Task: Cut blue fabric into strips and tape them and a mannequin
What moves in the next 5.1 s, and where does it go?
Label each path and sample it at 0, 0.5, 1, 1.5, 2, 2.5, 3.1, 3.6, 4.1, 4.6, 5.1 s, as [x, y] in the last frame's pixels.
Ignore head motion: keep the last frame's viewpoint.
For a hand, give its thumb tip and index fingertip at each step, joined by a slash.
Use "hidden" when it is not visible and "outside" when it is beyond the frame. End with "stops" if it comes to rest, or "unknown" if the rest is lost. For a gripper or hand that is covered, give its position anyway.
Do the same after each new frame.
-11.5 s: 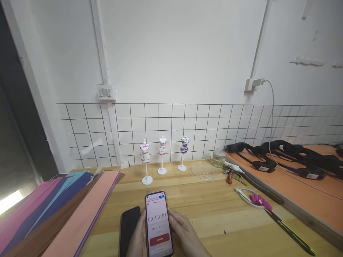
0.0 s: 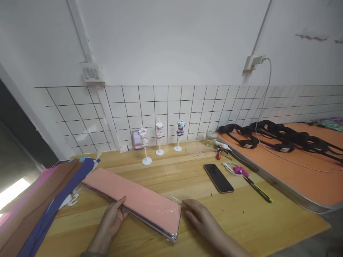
plastic-wrapped pack of colored sheets: [134, 199] [137, 201] [137, 202] [139, 203] [139, 200] [140, 198] [139, 200] [135, 201] [130, 199] [132, 195] [141, 193]
left hand: [127, 199]/[126, 195] [150, 206]/[146, 194] [156, 207]/[150, 192] [158, 209]/[150, 192] [158, 211]/[151, 193] [177, 244]/[182, 202] [159, 244]/[166, 197] [154, 239]/[158, 206] [160, 213]/[161, 213] [165, 197]/[163, 202] [172, 196]/[175, 188]
right hand: [186, 211]/[181, 205] [175, 203]/[176, 209] [178, 228]/[173, 210] [206, 236]/[202, 244] [188, 232]/[189, 243] [193, 236]/[194, 248] [180, 232]/[184, 236] [180, 222]/[177, 226] [179, 210]/[178, 217] [181, 212]/[181, 219] [184, 204]/[185, 212]

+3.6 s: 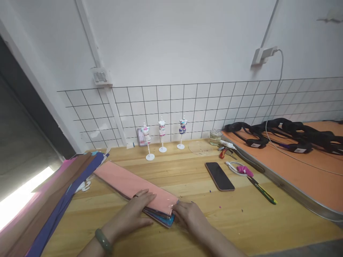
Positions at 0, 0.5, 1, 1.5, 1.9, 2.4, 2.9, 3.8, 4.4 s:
plastic-wrapped pack of colored sheets: [135, 189] [131, 187] [131, 183] [139, 182] [150, 174] [154, 175] [153, 174] [152, 176] [152, 177]
left hand: [150, 223]/[155, 196] [156, 201]/[157, 202] [160, 187]/[159, 192] [166, 187]/[170, 180] [174, 201]/[178, 182] [176, 200]/[179, 184] [176, 204]/[180, 186] [174, 207]/[179, 185] [174, 207]/[178, 191]
right hand: [174, 211]/[171, 215] [174, 200]/[173, 207] [173, 201]/[174, 208] [177, 194]/[179, 203] [187, 186]/[189, 195] [190, 190]/[187, 196] [189, 189]/[183, 192] [186, 187]/[186, 201] [188, 191]/[188, 199]

